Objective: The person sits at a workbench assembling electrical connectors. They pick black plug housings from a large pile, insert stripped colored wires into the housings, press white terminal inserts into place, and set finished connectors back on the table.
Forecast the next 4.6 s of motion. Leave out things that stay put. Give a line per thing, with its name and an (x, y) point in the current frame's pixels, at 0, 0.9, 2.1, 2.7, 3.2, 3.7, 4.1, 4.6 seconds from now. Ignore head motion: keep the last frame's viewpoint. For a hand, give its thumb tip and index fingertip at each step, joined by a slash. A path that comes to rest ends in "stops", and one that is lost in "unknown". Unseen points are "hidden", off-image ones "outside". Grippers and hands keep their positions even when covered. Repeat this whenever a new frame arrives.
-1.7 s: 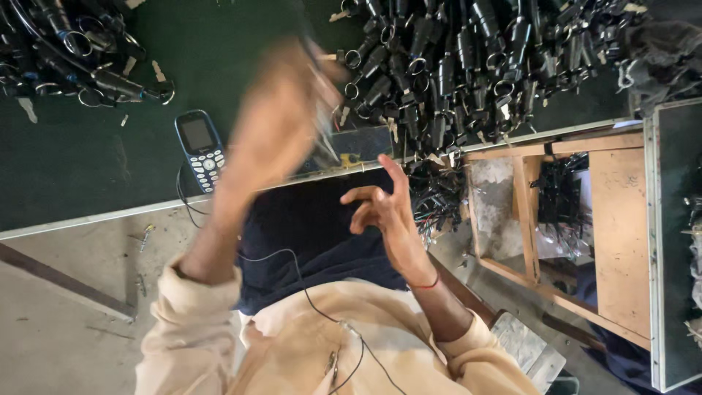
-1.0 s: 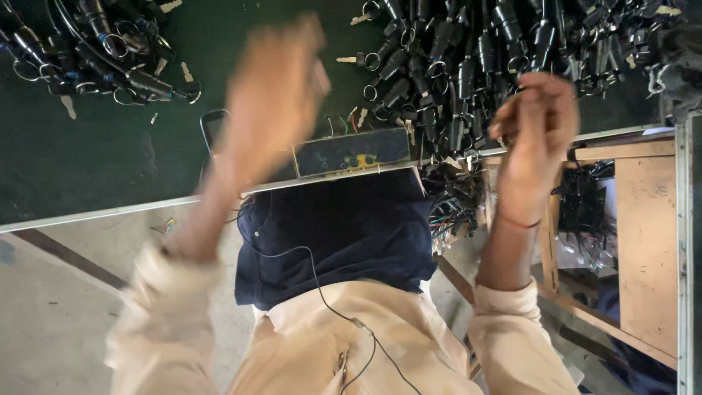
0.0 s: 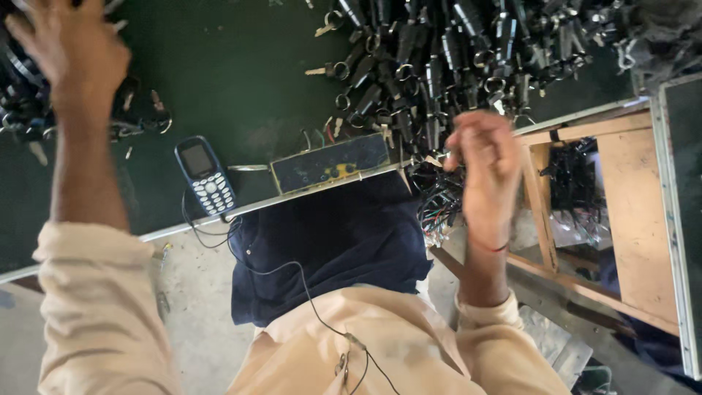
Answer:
black ignition switch with cable: hidden (375, 174) (342, 258) (345, 217) (358, 220) (364, 232) (374, 212) (366, 189)
pair of black-headed keys on a ring: hidden hidden hidden (366, 237) (375, 236) (380, 252) (390, 228) (414, 229)
left hand: (117, 24)/outside (308, 153)/(329, 118) (285, 186)/(319, 198) (323, 195)/(341, 192) (331, 207)/(362, 195) (352, 236)/(369, 208) (380, 226)/(383, 198) (326, 181)/(346, 156)
right hand: (473, 127)/(467, 122) (381, 175)/(383, 159) (342, 277)/(329, 246) (364, 241)/(356, 247) (367, 238)/(356, 243) (373, 250)/(366, 258) (383, 230)/(382, 216) (424, 232)/(407, 239)

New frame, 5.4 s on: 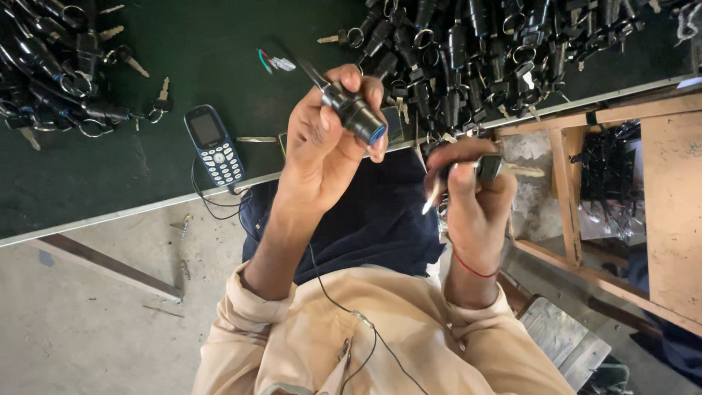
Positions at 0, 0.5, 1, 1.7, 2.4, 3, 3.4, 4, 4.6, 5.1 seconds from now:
black ignition switch with cable: (355, 114) (363, 124) (369, 124) (374, 133) (353, 107) (385, 129) (390, 130) (389, 133) (404, 158) (392, 176)
pair of black-headed keys on a ring: (477, 171) (430, 158) (422, 164) (424, 170) (450, 150) (461, 147) (458, 146) (445, 167) (438, 182) (406, 192)
left hand: (320, 116)/(355, 93) (333, 123)/(367, 101) (343, 128)/(372, 107) (355, 138)/(377, 115) (325, 107)/(344, 79) (366, 134)/(383, 110) (371, 134)/(385, 113) (370, 139)/(385, 113) (398, 166)/(407, 136) (391, 185)/(400, 168)
right hand: (458, 162)/(439, 150) (430, 158)/(428, 145) (424, 163)/(425, 153) (439, 159)/(424, 155) (446, 149)/(456, 109) (461, 149)/(476, 117) (466, 155)/(466, 137) (436, 171)/(435, 159) (427, 185)/(430, 178) (407, 198)/(389, 206)

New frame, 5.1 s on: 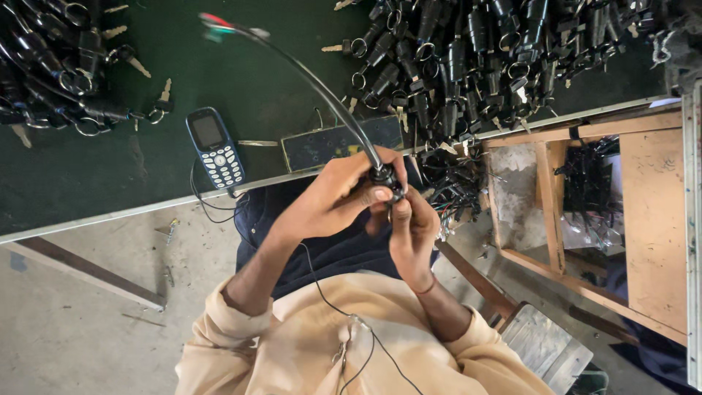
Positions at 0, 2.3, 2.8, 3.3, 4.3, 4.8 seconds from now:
black ignition switch with cable: (387, 181) (301, 40) stops
pair of black-headed keys on a ring: (399, 197) (308, 74) stops
black ignition switch with cable: hidden hidden (427, 179) (372, 182) (339, 145) (360, 151)
pair of black-headed keys on a ring: hidden hidden hidden (379, 214) (429, 212) (438, 176)
left hand: (386, 189)/(395, 174) (379, 205)/(389, 195) (417, 206)/(405, 165) (369, 179)/(380, 165) (310, 140)/(343, 121) (339, 148)/(360, 124)

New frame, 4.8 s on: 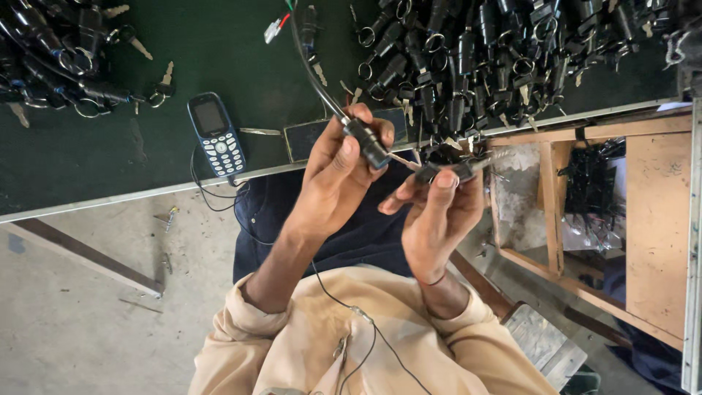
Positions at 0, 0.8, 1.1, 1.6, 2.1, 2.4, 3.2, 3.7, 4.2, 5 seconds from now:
black ignition switch with cable: (366, 144) (378, 153) (385, 160) (364, 133) (370, 191) (370, 189) (353, 205) (359, 213) (357, 213) (351, 213)
pair of black-headed keys on a ring: (444, 172) (426, 194) (416, 195) (375, 171) hidden hidden hidden hidden hidden hidden
left hand: (345, 140)/(367, 117) (375, 155)/(384, 134) (386, 163)/(398, 147) (372, 137)/(379, 113) (376, 206)/(385, 182) (373, 203)/(382, 182) (377, 187)/(377, 180) (386, 199)/(388, 188) (380, 200)/(385, 193) (372, 199)/(376, 189)
right hand: (447, 177)/(438, 171) (426, 193)/(421, 192) (417, 192)/(403, 194) (389, 174)/(375, 173) (483, 106)/(458, 101) (483, 135)/(462, 118) (381, 210)/(372, 190) (391, 201)/(382, 203) (391, 203)/(395, 203) (374, 206)/(375, 213)

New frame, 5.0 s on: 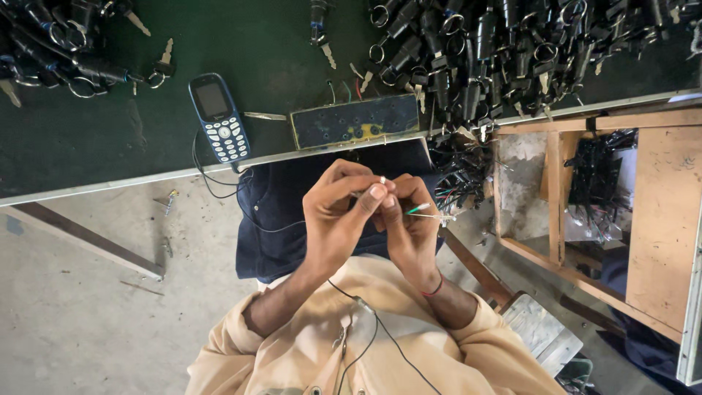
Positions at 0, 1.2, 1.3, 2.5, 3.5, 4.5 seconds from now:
black ignition switch with cable: (360, 202) (352, 200) (354, 200) (366, 208) (360, 193) (351, 170)
left hand: (382, 188)/(387, 177) (378, 190)/(378, 180) (378, 188)/(378, 178) (377, 193)/(401, 187) (399, 197)/(406, 186) (398, 186)/(401, 180)
right hand: (383, 195)/(384, 202) (386, 198)/(383, 196) (379, 202)/(378, 201) (394, 199)/(388, 201) (417, 161)/(416, 163) (408, 171)/(405, 172)

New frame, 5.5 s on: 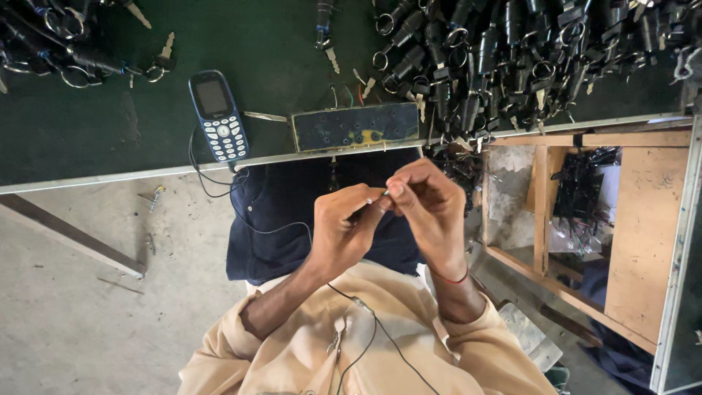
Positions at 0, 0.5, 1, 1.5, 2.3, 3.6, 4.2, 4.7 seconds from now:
black ignition switch with cable: (338, 181) (368, 221) (350, 10) stops
black ignition switch with cable and keys: hidden hidden hidden hidden (372, 203) (368, 217) (393, 184) (404, 154)
left hand: (388, 200)/(390, 198) (291, 87)/(275, 35) (315, 164)/(325, 150) (367, 187)/(377, 183) (385, 193)/(397, 195) (263, 96)/(292, 61) (379, 149)/(384, 124) (399, 163)/(422, 135)
right hand: (392, 186)/(393, 184) (346, 235)/(342, 211) (440, 16)/outside unknown

